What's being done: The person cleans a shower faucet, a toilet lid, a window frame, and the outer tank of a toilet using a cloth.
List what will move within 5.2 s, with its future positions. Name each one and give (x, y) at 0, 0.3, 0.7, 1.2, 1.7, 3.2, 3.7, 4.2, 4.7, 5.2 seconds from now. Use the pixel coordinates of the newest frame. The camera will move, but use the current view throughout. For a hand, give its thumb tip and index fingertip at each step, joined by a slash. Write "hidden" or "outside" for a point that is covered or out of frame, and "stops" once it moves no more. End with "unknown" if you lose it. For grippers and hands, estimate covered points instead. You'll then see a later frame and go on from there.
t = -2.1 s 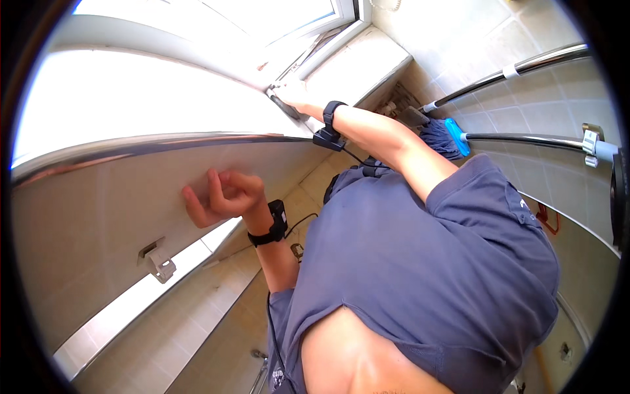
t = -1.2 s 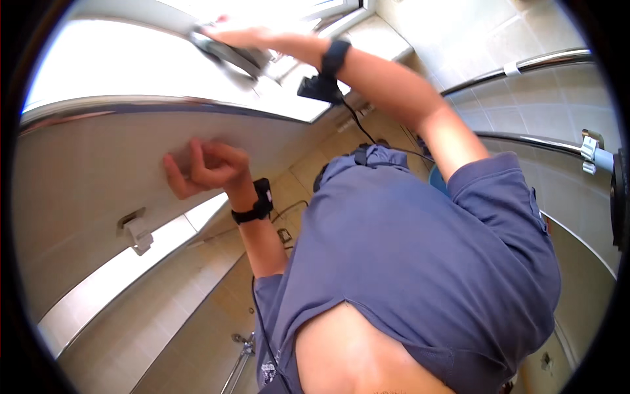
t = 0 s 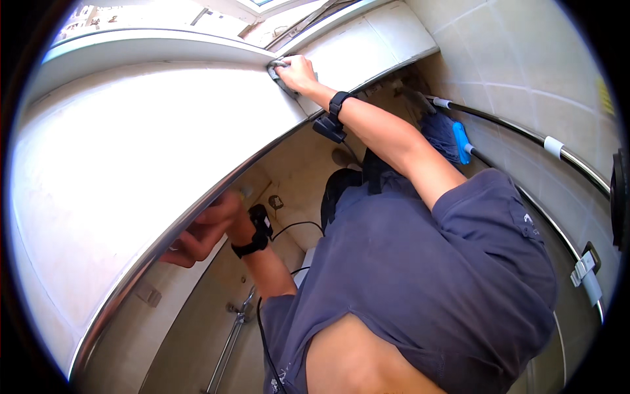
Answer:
gray cleaning cloth: (280, 76) (269, 74) (268, 74) (271, 73) (240, 57) (304, 3) (324, 13) (344, 11) (277, 13) (299, 16)
left hand: (198, 202)/(181, 214) (199, 201)/(181, 214) (205, 197)/(186, 212) (205, 194)/(185, 214) (208, 212)/(190, 219) (301, 29)/(293, 20) (297, 23)/(286, 13) (295, 33)/(286, 21) (294, 43)/(284, 33) (297, 45)/(288, 35)
right hand: (276, 67)/(277, 66) (267, 71)/(268, 67) (267, 73)/(266, 71) (271, 71)/(272, 69) (234, 44)/(231, 45) (306, 1)/outside outside outside (278, 9)/(276, 8) (292, 4)/(288, 3)

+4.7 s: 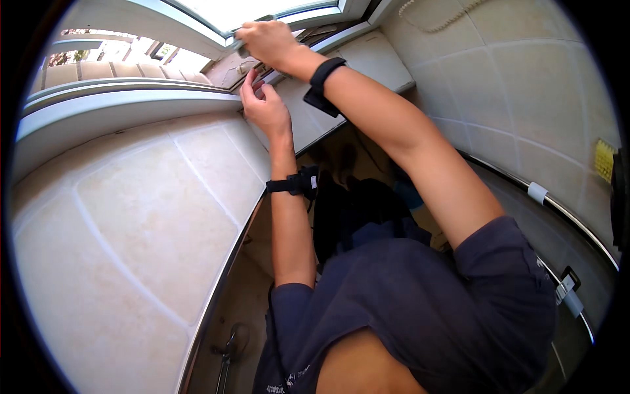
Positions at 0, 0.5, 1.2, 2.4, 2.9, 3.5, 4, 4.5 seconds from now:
gray cleaning cloth: (246, 45) (270, 50) (327, 43) (336, 46) (287, 37) (342, 34) (346, 11) (153, 16)
left hand: (264, 84)/(253, 70) (267, 85)/(258, 73) (292, 105)/(290, 98) (296, 104)/(297, 100) stops
right hand: (247, 41)/(245, 39) (263, 36)/(259, 35) (336, 22)/(329, 19) (338, 18)/(347, 20) (292, 32)/(300, 28) (355, 4)/(359, 11) outside (156, 8)/outside

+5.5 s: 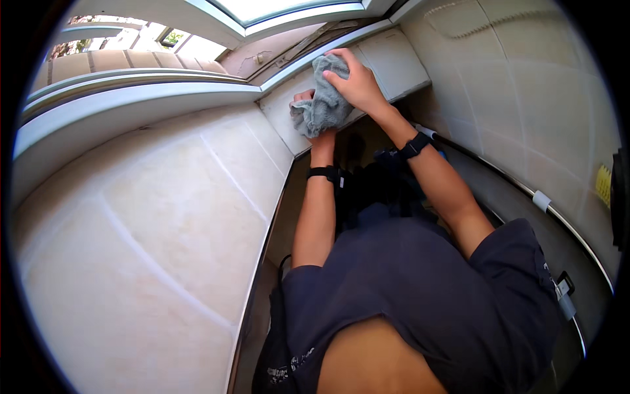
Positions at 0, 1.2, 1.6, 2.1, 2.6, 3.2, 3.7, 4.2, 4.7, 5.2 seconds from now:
gray cleaning cloth: (323, 100) (237, 63) (233, 65) (229, 65) (227, 68) (235, 61) (229, 55) (220, 60) (235, 57) (139, 15)
left hand: (330, 99)/(320, 94) (327, 104)/(321, 105) (332, 106)/(325, 108) (320, 109)/(314, 109) (328, 103)/(318, 104) (333, 103)/(322, 102) (332, 106)/(321, 102) (326, 99)/(314, 93) (329, 102)/(317, 94) (313, 92)/(313, 90)
right hand: (322, 75)/(325, 61) (231, 50)/(236, 57) (232, 50)/(238, 55) (230, 54)/(237, 55) (231, 58)/(240, 58) (236, 44)/(241, 47) (227, 37)/(227, 45) (217, 40)/(219, 47) (229, 40)/(234, 45) outside/(136, 0)

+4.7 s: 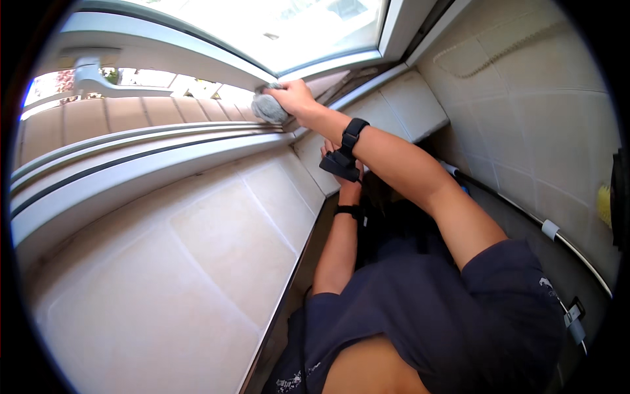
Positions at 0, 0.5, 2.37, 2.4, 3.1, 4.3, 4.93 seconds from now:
gray cleaning cloth: (268, 106) (181, 75) (92, 59) (96, 54) (94, 68) hidden hidden
left hand: (355, 146)/(344, 139) (341, 137)/(341, 135) (331, 127)/(327, 120) (329, 122)/(324, 115) (123, 46)/(93, 99) (141, 61)/(129, 65) (134, 71)/(127, 71)
right hand: (262, 91)/(266, 95) (162, 60)/(176, 60) (94, 40)/(80, 55) (96, 32)/(81, 50) (95, 55)/(81, 58) unknown

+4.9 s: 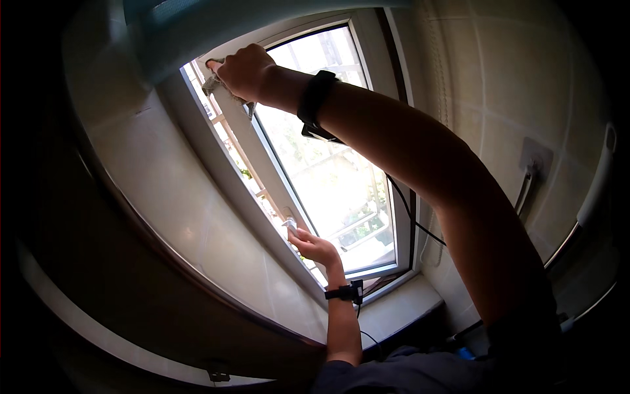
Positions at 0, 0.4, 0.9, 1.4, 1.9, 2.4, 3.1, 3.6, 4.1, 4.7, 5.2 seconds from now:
gray cleaning cloth: (216, 84) (213, 86) (215, 87) (211, 89) (212, 62) (245, 56) (259, 67) (230, 80) (335, 57) (356, 61) (370, 53)
right hand: (234, 78)/(215, 63) (237, 95)/(214, 68) (233, 103)/(212, 85) (227, 97)/(214, 83) (233, 67)/(226, 47) (267, 57)/(245, 30) (272, 68)/(258, 37) (235, 79)/(227, 51) (334, 43)/(348, 21) (355, 46)/(366, 38) (365, 25)/(380, 21)

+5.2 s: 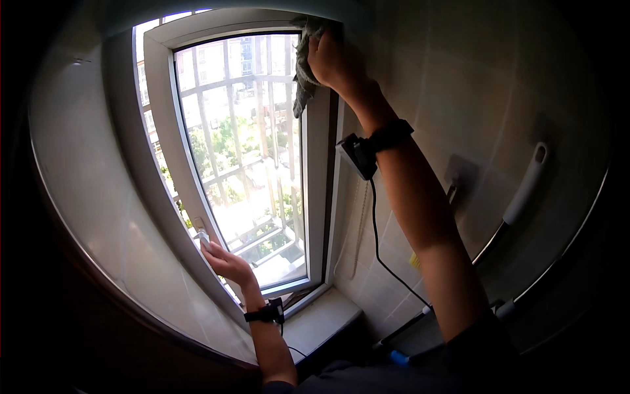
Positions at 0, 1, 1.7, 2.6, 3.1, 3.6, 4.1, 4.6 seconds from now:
gray cleaning cloth: (305, 65) (303, 126) (319, 223) outside outside hidden hidden hidden
left hand: (210, 245)/(203, 240) (222, 258)/(218, 253) (295, 325)/(299, 321) outside unknown
right hand: (311, 37)/(325, 36) (311, 74)/(328, 56) (316, 217)/(325, 214) outside outside unknown

